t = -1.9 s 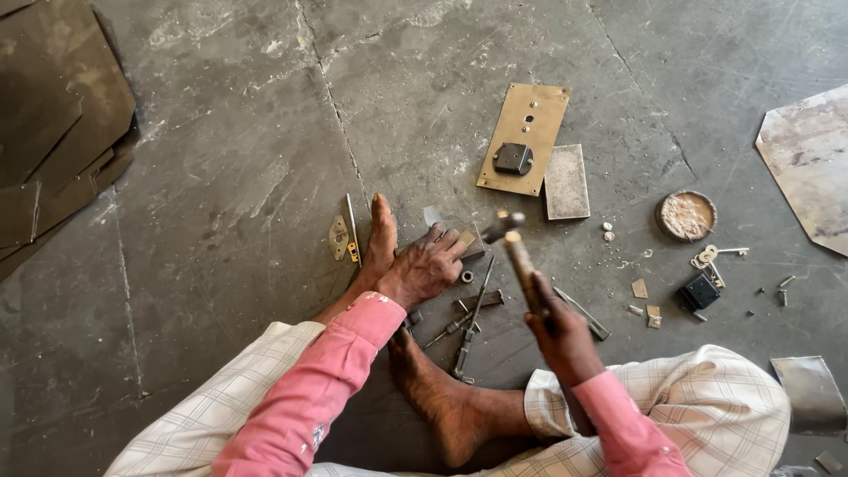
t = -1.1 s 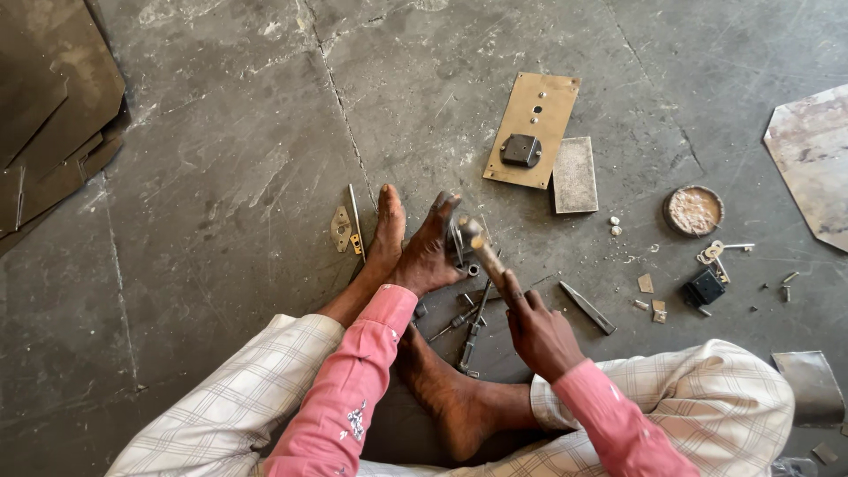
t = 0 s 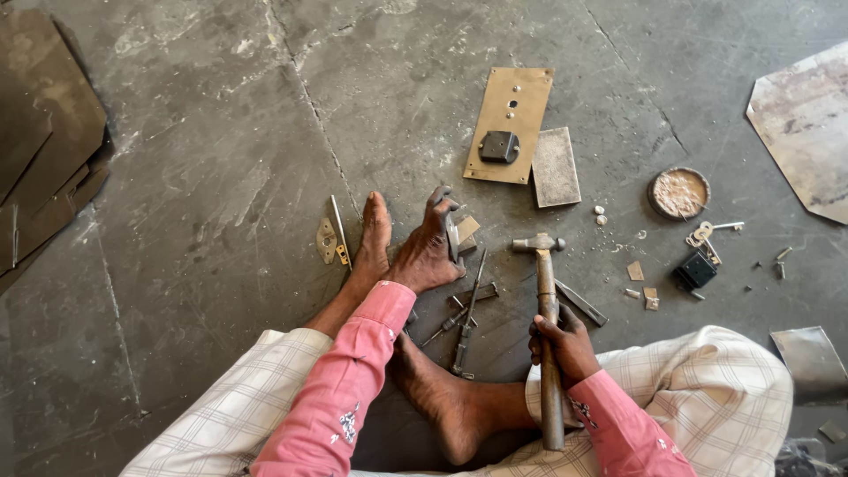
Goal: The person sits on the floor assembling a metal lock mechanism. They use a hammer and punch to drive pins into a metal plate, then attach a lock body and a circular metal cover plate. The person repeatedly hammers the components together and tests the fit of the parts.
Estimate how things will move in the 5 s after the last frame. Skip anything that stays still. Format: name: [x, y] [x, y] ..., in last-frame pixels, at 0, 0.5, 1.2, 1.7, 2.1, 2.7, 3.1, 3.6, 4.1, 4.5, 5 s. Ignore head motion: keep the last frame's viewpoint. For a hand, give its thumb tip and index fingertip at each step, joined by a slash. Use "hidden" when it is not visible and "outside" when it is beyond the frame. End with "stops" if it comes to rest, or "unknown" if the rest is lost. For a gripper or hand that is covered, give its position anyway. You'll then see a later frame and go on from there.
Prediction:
ball-peen hammer with wooden handle: [547, 313] [556, 306] [634, 253] [549, 263] [570, 279] [593, 274] [551, 290] [565, 264] [565, 300] [570, 364] [545, 376]
octagonal metal cover plate with hole and tab: [454, 235] [458, 234] [458, 237] [454, 234] [450, 240] [451, 239] [450, 237] [443, 235] [440, 227] [436, 247] [394, 202]
left hand: [463, 259]/[453, 205] [463, 255]/[455, 205] [465, 256]/[456, 209] [466, 261]/[451, 209] [466, 259]/[449, 205] [465, 263]/[450, 206] [459, 269]/[449, 216] [457, 268]/[441, 211] [454, 254]/[441, 200] [424, 264]/[414, 234] [372, 211]/[362, 185]
right hand: [539, 318]/[541, 308] [538, 316]/[541, 305] [570, 300]/[623, 273] [523, 288]/[537, 250] [529, 290]/[540, 254] [540, 280]/[552, 241] [532, 289]/[537, 268] [525, 287]/[522, 244] [515, 299]/[509, 256] [525, 282]/[538, 250] [523, 263]/[536, 249]

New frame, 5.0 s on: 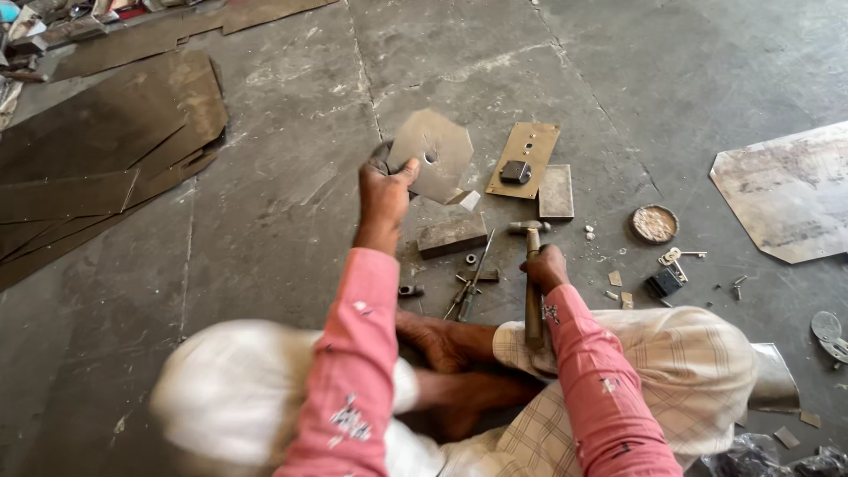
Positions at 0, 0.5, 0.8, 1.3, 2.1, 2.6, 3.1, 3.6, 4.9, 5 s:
ball-peen hammer with wooden handle: [533, 272] [488, 236] [433, 197] stops
octagonal metal cover plate with hole and tab: [431, 156] [351, 179] [344, 222] [364, 219] [450, 308] [463, 299] [457, 301] [443, 313] [408, 340] [406, 344]
rectangular metal plate with black lock body: [523, 160] [523, 160] [524, 159] [486, 223] [389, 351] [389, 351] [389, 351] [392, 356] [403, 366] [405, 368]
small brass slotted piece: [375, 234] [375, 234] [375, 234] hidden hidden [376, 235] [380, 277] [386, 334] [407, 337] [405, 342]
left hand: [414, 160]/[410, 142] [336, 180]/[345, 170] [328, 218]/[333, 213] [347, 214]/[350, 209] [382, 237]/[375, 235] [370, 227]/[367, 224] [389, 332]/[392, 329] [369, 323]/[357, 302] [390, 336]/[381, 332] [394, 336]/[379, 330]
right hand: [523, 264]/[535, 255] [503, 266]/[524, 251] [518, 196]/[527, 162] [486, 258]/[477, 248] [466, 305]/[465, 296] [479, 302]/[475, 298] [475, 303]/[471, 294] [464, 312]/[459, 305] [425, 332]/[434, 327] [425, 340]/[442, 341]

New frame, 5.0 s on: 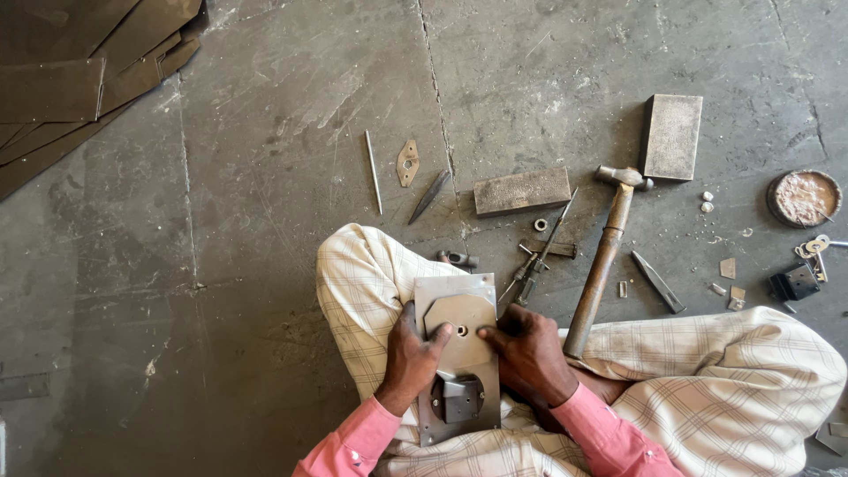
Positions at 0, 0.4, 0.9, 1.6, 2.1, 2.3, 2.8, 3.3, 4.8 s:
octagonal metal cover plate with hole and tab: [461, 331] [494, 307] [642, 315] [658, 323] [657, 325] [652, 322] [624, 290] [622, 299] [642, 331]
rectangular metal plate with black lock body: [458, 363] [489, 327] [642, 325] [666, 332] [668, 333] [664, 331] [650, 319] [651, 326] [661, 333]
small brass slotted piece: [461, 331] [494, 307] [645, 314] [667, 322] [666, 323] [661, 320] [633, 286] [631, 295] [651, 328]
left hand: [448, 322]/[428, 304] [476, 289]/[474, 285] [626, 300]/[623, 284] [644, 310]/[642, 293] [641, 306]/[640, 294] [633, 305]/[634, 299] [595, 264]/[605, 261] [591, 272]/[602, 274] [626, 320]/[628, 303]
right hand: [484, 332]/[504, 336] [535, 321]/[534, 312] [684, 341]/[686, 337] [714, 333]/[699, 333] [705, 345]/[700, 337] [704, 341]/[697, 337] [677, 308]/[686, 323] [668, 314]/[676, 325] [692, 348]/[687, 343]

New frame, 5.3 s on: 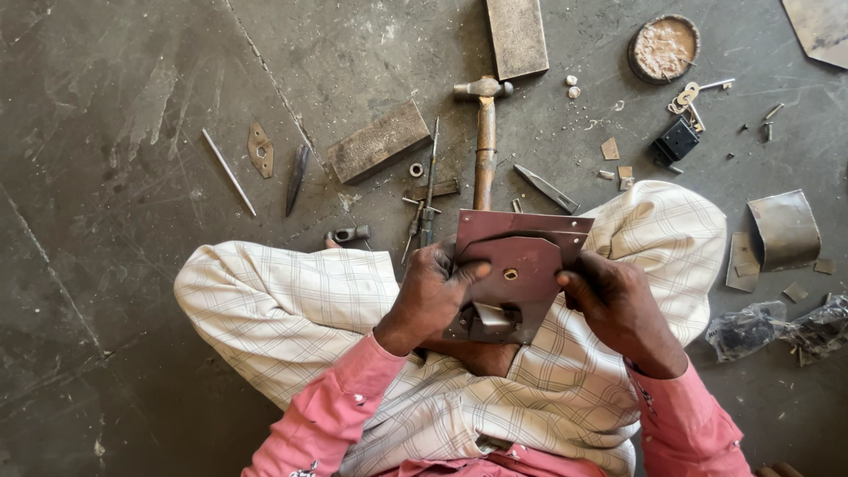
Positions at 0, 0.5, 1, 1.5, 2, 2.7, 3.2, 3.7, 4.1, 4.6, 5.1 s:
ball-peen hammer with wooden handle: [485, 159] [485, 159] [485, 159] [468, 147] [629, 8] [480, 191] [515, 188] [554, 183] stops
octagonal metal cover plate with hole and tab: [510, 274] [494, 232] [470, 187] [392, 134] [396, 138] [401, 130] [405, 127] [504, 197] [496, 223] [478, 232] [481, 232]
rectangular metal plate with black lock body: [509, 284] [490, 256] [483, 272] [483, 272] [483, 272] [483, 272] [483, 272] [483, 272] [490, 265] [475, 266] [475, 263]
small brass slotted piece: [510, 274] [494, 231] [490, 233] [490, 233] [490, 233] [490, 233] [490, 233] [486, 233] stops
left hand: [491, 266]/[491, 247] [473, 208]/[451, 206] [396, 176]/[431, 169] [387, 135]/[351, 139] [393, 143]/[340, 121] [428, 149]/[414, 101] [427, 151]/[414, 100] [474, 203]/[477, 204] [464, 191]/[472, 207] [469, 204]/[464, 199] [471, 215]/[446, 198]
right hand: [560, 275]/[561, 271] [489, 307]/[483, 276] [547, 168]/[532, 174] [465, 161]/[489, 168] [611, 15]/outside [477, 181]/[484, 123] [502, 164]/[518, 114] [516, 181]/[514, 177] [507, 211]/[517, 192] [497, 232]/[528, 190] [522, 239]/[522, 233]

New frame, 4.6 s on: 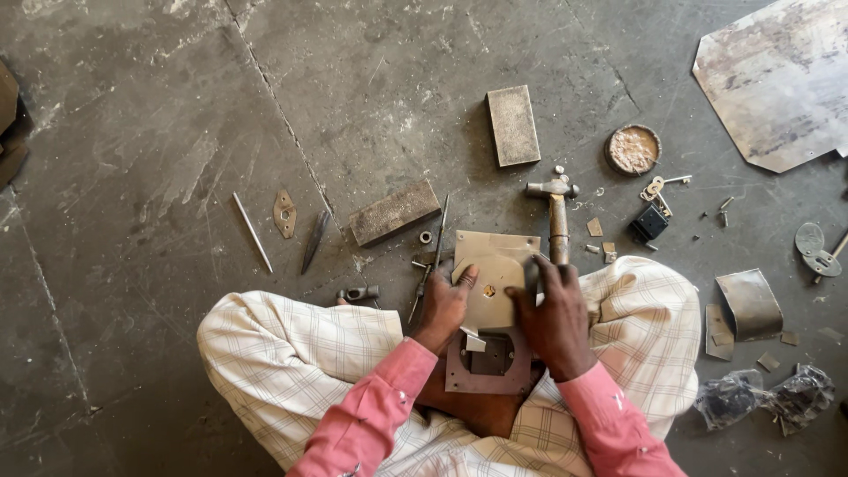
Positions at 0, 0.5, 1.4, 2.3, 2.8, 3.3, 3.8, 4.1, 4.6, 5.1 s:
octagonal metal cover plate with hole and tab: [489, 291] [492, 291] [502, 316] [507, 324] [505, 326] [504, 324] [510, 326] [527, 331] [525, 340] [524, 341]
rectangular metal plate with black lock body: [492, 318] [493, 315] [503, 324] [510, 328] [508, 330] [506, 328] [508, 326] [523, 318] stops
small brass slotted piece: [489, 291] [492, 291] [502, 316] [507, 324] [505, 326] [502, 325] hidden hidden hidden hidden
left hand: [481, 266]/[474, 263] [484, 275]/[460, 261] [482, 305]/[481, 293] [486, 323]/[486, 305] [486, 320]/[487, 303] [490, 322]/[463, 278] [507, 335]/[504, 326] [513, 345]/[515, 334] [518, 351]/[520, 342] [517, 353]/[517, 342]
right hand: [507, 291]/[534, 255] [530, 297]/[529, 293] [541, 321]/[545, 318] [549, 319]/[547, 309] [547, 330]/[548, 319] [543, 335]/[544, 322] [539, 341]/[549, 314] [534, 371]/[561, 327] [540, 367]/[557, 353] [538, 369]/[552, 352]

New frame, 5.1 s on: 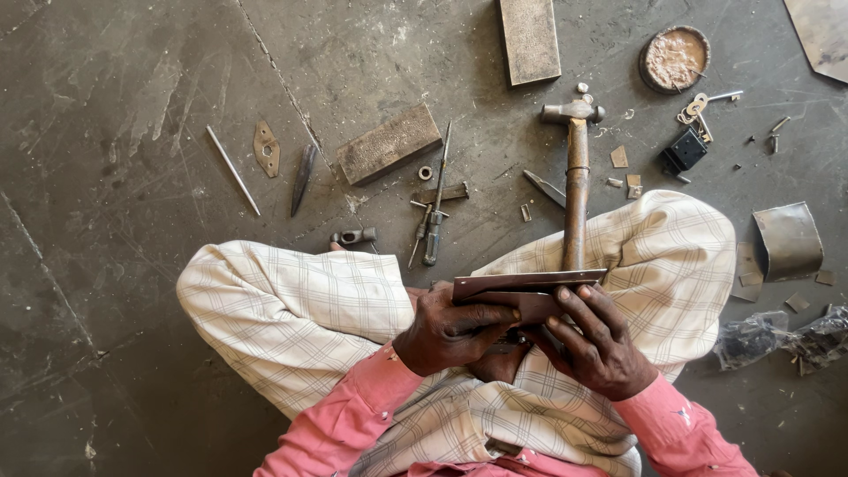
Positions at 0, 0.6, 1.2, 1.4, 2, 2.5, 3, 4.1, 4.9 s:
rectangular metal plate with black lock body: [525, 290] [524, 300] [515, 296] [516, 292] [516, 294] [520, 303] [517, 306] [541, 412] [545, 429]
small thin applicator stick: hidden hidden hidden [703, 83] [709, 85] [746, 64] [734, 67] [538, 403] [536, 410]
left hand: [513, 324]/[514, 314] [507, 328]/[510, 319] [504, 321]/[500, 314] [505, 321]/[501, 314] [506, 325]/[503, 317] [505, 334]/[505, 325] [505, 338]/[505, 328] [515, 442]/[516, 432] outside/[512, 441]
right hand: [536, 330]/[553, 318] [696, 183]/[716, 169] [726, 85]/[730, 107] [702, 89]/[716, 92] [717, 89]/[718, 87] [761, 49]/[764, 47] [749, 52]/[759, 60] [545, 388]/[548, 389] [541, 400]/[543, 398]

